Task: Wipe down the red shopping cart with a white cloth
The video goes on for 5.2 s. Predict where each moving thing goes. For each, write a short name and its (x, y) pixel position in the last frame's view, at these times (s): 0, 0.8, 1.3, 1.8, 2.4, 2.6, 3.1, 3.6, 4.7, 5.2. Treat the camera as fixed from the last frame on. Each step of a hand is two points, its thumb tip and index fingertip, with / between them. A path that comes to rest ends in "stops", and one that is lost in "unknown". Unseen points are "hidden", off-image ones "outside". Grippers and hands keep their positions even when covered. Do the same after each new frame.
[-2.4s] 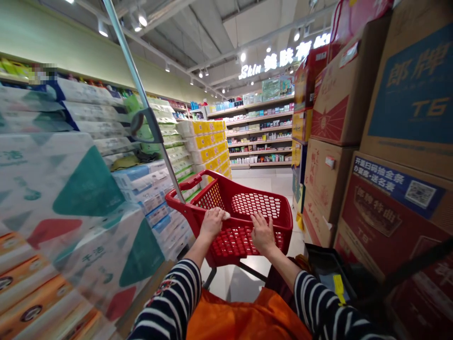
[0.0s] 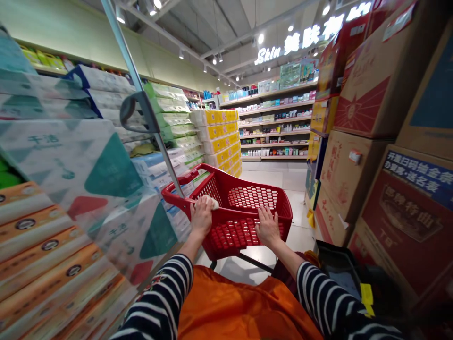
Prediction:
white cloth: (212, 203) (226, 204) (232, 203) (259, 200) (251, 211) (283, 214) (280, 212) (264, 210) (247, 205) (227, 211)
left hand: (210, 211)/(213, 201) (221, 209)/(225, 202) (228, 208)/(233, 200) unknown
right hand: (258, 224)/(257, 209) (255, 225)/(252, 211) (248, 221)/(245, 207) (263, 208)/(259, 199) (255, 216)/(249, 210) (280, 220)/(277, 210) (281, 217)/(277, 210) (267, 217)/(264, 209) (250, 214)/(249, 201) (268, 223)/(266, 207)

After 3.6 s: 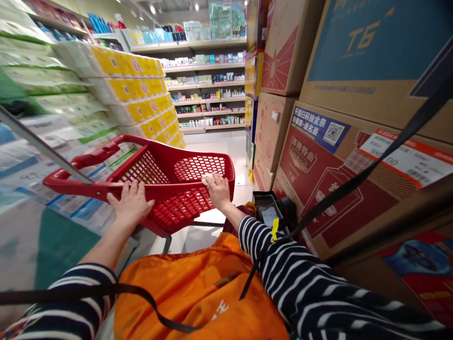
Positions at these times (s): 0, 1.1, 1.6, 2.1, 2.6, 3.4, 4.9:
white cloth: (207, 179) (187, 179) (163, 191) (165, 190) (142, 188) (72, 151) (119, 195)
left hand: (151, 196)/(141, 182) (184, 185)/(185, 175) (158, 186)/(160, 180) (160, 189)/(163, 181) (129, 190)/(131, 176) (94, 210)/(73, 198) (126, 228)/(113, 217)
right hand: (211, 185)/(207, 179) (192, 187)/(188, 174) (212, 190)/(208, 176) (204, 192)/(199, 180) (155, 186)/(152, 175) (64, 169)/(48, 172) (125, 206)/(114, 206)

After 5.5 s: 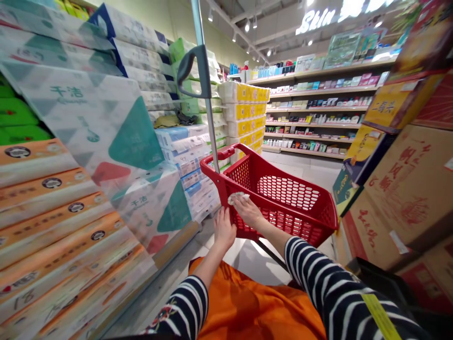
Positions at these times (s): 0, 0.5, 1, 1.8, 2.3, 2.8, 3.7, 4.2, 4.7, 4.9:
white cloth: (236, 198) (243, 205) (254, 219) (281, 213) (288, 230) (318, 218) (279, 232) (274, 228) (265, 227) (256, 199)
left hand: (231, 225)/(228, 208) (246, 216)/(243, 208) unknown
right hand: (240, 208)/(231, 202) (253, 208)/(244, 199) (260, 224)/(256, 209) (286, 223)/(276, 217) (299, 241)/(292, 223) (322, 233)/(310, 222) (283, 244)/(272, 238) (276, 236)/(265, 228) (265, 235)/(255, 227) (260, 214)/(249, 206)

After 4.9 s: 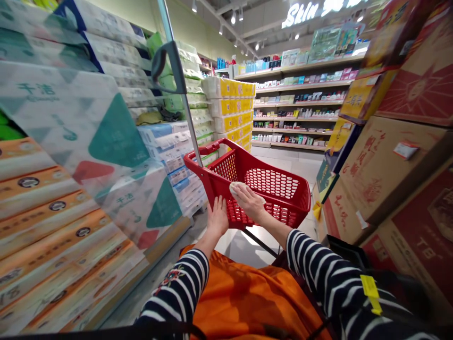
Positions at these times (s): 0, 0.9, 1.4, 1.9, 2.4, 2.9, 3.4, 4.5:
white cloth: (237, 190) (221, 203) (211, 192) (218, 178) (238, 185) (283, 199) (278, 193) (295, 198)
left hand: (223, 216)/(224, 200) (207, 212)/(207, 196) (195, 209)/(194, 192) (195, 203)/(194, 186) (211, 193)/(214, 174) (228, 189)/(231, 177) (241, 187)/(238, 178) (243, 202)/(245, 185)
right hand: (241, 203)/(231, 196) (220, 208)/(213, 204) (206, 201)/(202, 199) (205, 187)/(200, 185) (236, 189)/(228, 182) (277, 203)/(273, 194) (266, 192)/(264, 185) (278, 194)/(276, 190)

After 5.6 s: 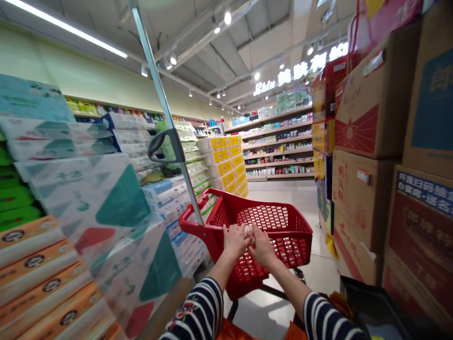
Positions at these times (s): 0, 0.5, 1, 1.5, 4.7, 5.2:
white cloth: (248, 233) (220, 233) (188, 177) (207, 221) hidden hidden
left hand: (246, 236)/(244, 228) (214, 233)/(219, 229) (187, 185)/(178, 177) (208, 222)/(207, 213) unknown
right hand: (250, 245)/(249, 224) (260, 252)/(255, 230) (267, 253)/(259, 234) (273, 248)/(266, 229) unknown

